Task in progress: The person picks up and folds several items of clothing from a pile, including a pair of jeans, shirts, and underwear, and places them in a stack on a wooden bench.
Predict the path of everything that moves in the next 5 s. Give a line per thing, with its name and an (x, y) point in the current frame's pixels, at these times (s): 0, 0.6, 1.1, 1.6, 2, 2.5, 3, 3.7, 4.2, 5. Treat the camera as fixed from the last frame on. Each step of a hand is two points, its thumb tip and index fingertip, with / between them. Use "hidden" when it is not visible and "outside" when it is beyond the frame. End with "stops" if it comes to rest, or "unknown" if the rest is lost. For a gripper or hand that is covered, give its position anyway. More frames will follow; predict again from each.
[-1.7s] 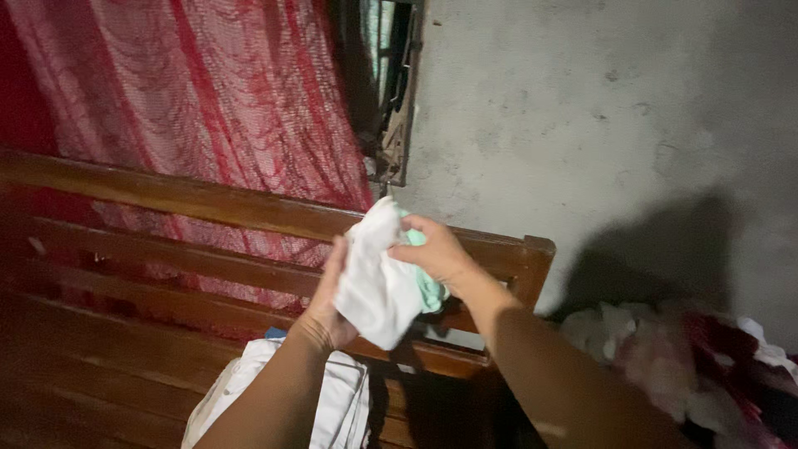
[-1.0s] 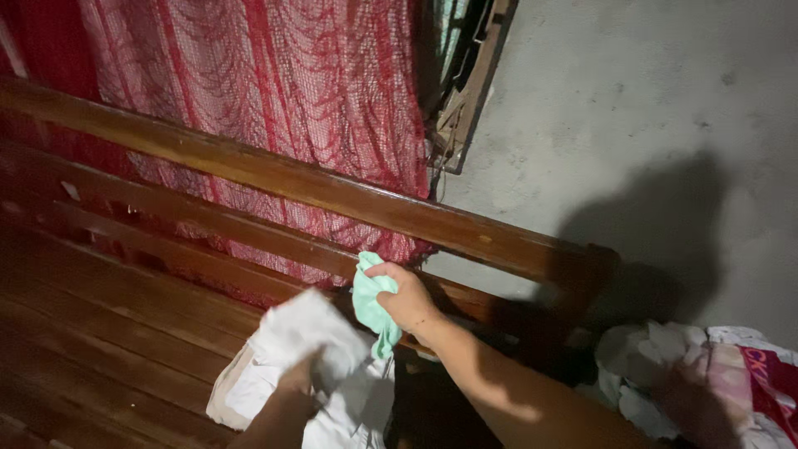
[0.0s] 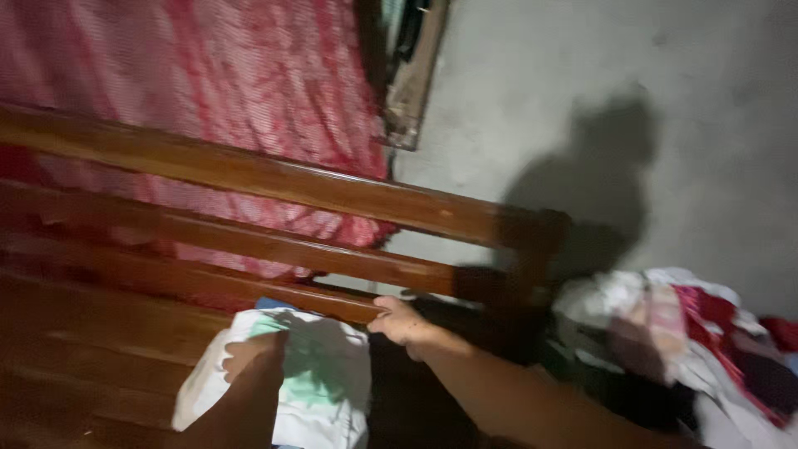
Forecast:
mint green garment: (305, 364) (373, 349) stops
red briefs with orange waistband: (716, 327) (716, 327) (716, 327) (737, 324) (765, 309) (754, 275) (499, 306) (390, 305) (407, 348) (327, 344)
left hand: (291, 327)/(253, 336) (511, 311)/(482, 294) (633, 348)/(613, 351) (672, 371)/(649, 375) (713, 369)/(696, 378) (762, 251)/(740, 232) (479, 261)/(466, 266) (324, 277)/(316, 274) (313, 334)/(319, 329) (219, 324)/(219, 342)
right hand: (370, 326)/(376, 303) (581, 319)/(580, 315) (695, 355)/(737, 334) (790, 346)/outside outside (796, 218)/(777, 216) (577, 285)/(569, 277) (477, 270)/(464, 261) (482, 315)/(476, 313) (422, 292)/(419, 296)

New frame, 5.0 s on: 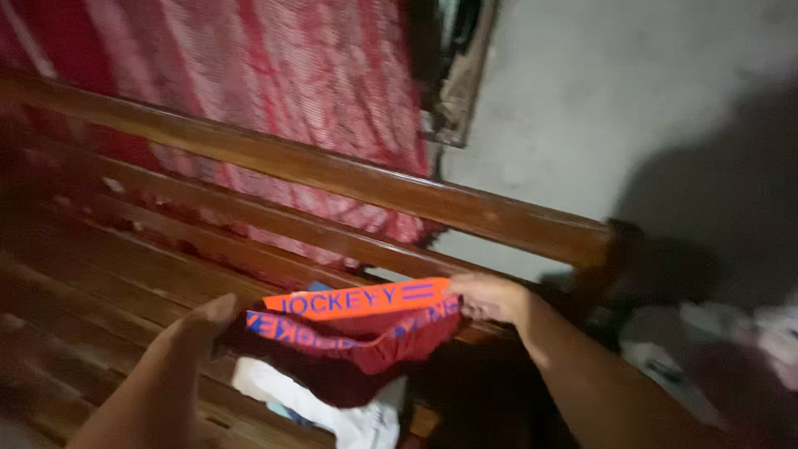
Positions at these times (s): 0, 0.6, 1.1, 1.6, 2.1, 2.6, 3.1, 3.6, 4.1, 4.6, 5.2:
red briefs with orange waistband: (347, 339) (340, 345) (329, 352) (330, 358) (331, 325) (337, 330) (338, 322) stops
dark briefs with gray and red waistband: outside outside outside outside outside outside outside outside outside outside (760, 308)
left hand: (248, 307)/(247, 325) (251, 368)/(266, 363) (319, 377)/(312, 375) (318, 360)/(272, 364) (313, 317)/(321, 315) (335, 359)/(320, 344) (433, 342)/(406, 295) (665, 424)/(639, 382) (739, 437)/(704, 395) outside/(793, 270) (654, 237)/(639, 237)
right hand: (449, 295)/(445, 299) (428, 320)/(421, 316) (349, 333)/(365, 307) (358, 342)/(364, 328) (354, 303)/(356, 284) (357, 361)/(333, 344) (499, 339)/(493, 313) (770, 397)/outside outside outside (680, 242)/(676, 267)

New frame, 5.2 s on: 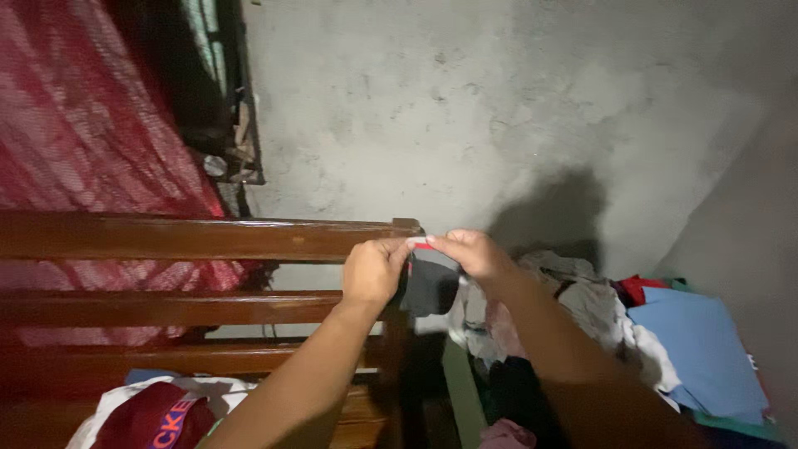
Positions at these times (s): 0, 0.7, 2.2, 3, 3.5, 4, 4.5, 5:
dark briefs with gray and red waistband: (428, 279) (271, 336) (101, 354) (98, 447) outside outside outside outside
left hand: (412, 242)/(408, 244) (247, 284)/(245, 281) outside outside outside outside outside outside
right hand: (435, 240)/(442, 260) (326, 303)/(311, 283) (229, 295)/(234, 281) (247, 385)/(240, 388) (202, 415)/(214, 405) (192, 441)/(207, 428) outside/(175, 429) outside

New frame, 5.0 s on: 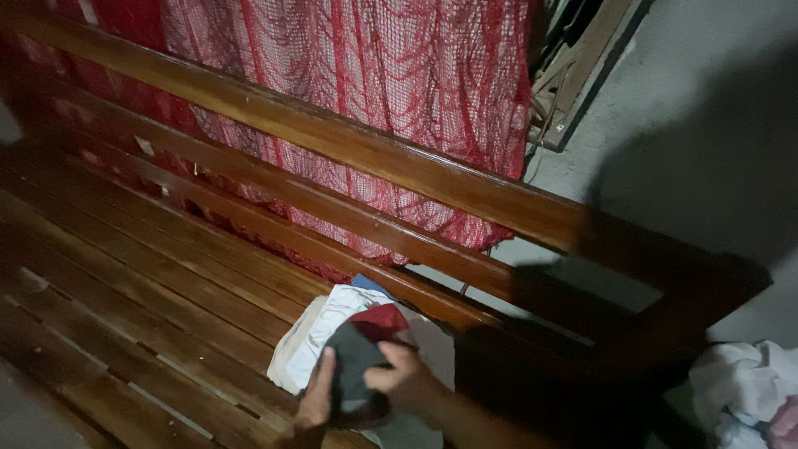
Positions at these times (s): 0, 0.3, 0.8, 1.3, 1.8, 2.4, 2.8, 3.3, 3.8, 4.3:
dark briefs with gray and red waistband: (355, 372) (332, 386) (385, 357) (380, 353) (375, 350) (378, 334) (379, 332) (385, 327) stops
left hand: (328, 352)/(337, 356) (294, 353)/(340, 358) (367, 334)/(380, 331) (357, 326)/(398, 333) (382, 352)/(367, 363) (388, 348)/(363, 363) (375, 347)/(343, 358) (546, 362)/(514, 326) outside outside
right hand: (368, 376)/(364, 371) (336, 384)/(331, 374) (400, 330)/(398, 325) (379, 334)/(370, 324) (392, 362)/(410, 343) (396, 362)/(400, 327) (433, 358)/(429, 326) (694, 391)/(704, 368) outside outside

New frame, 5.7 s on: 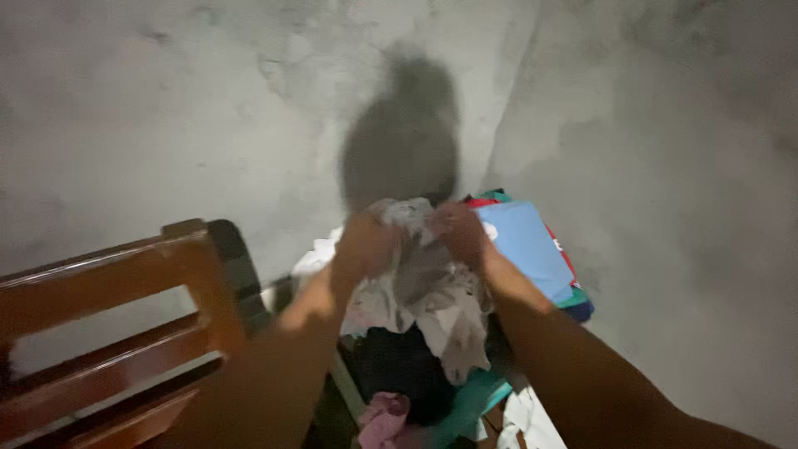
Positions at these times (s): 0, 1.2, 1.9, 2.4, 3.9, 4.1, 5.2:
white panties: (415, 256) outside hidden outside hidden hidden outside
left hand: (398, 237)/(389, 237) outside unknown
right hand: (432, 229)/(436, 222) outside outside outside outside outside outside

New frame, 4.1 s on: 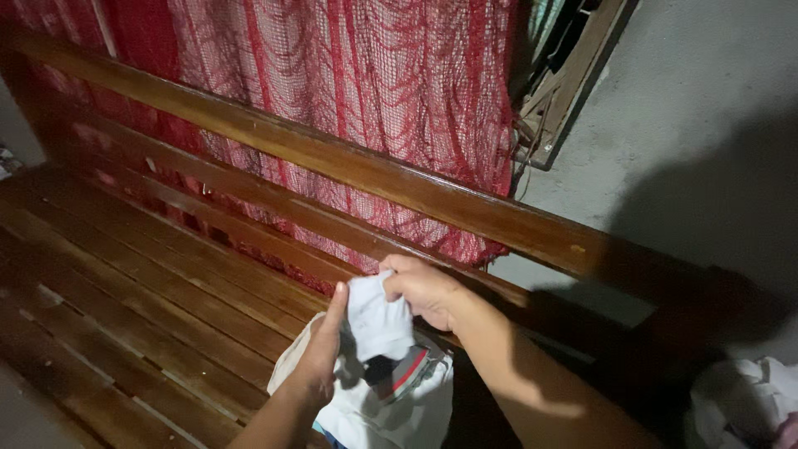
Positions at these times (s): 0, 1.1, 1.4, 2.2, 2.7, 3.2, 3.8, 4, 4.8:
white panties: (378, 317) (392, 324) (398, 331) stops
off-white shorts: hidden hidden outside outside outside outside (609, 372) (561, 379) (508, 341)
left hand: (342, 285)/(369, 312) (388, 360)/(376, 337) (501, 358)/(488, 315) outside outside outside (589, 236)/(585, 265) (524, 294)/(513, 297) (610, 333)/(596, 304)
right hand: (388, 296)/(374, 281) (396, 356)/(402, 330) (515, 356)/(527, 324) outside outside outside (640, 253)/(624, 243) (555, 241)/(540, 232) (492, 298)/(475, 298)

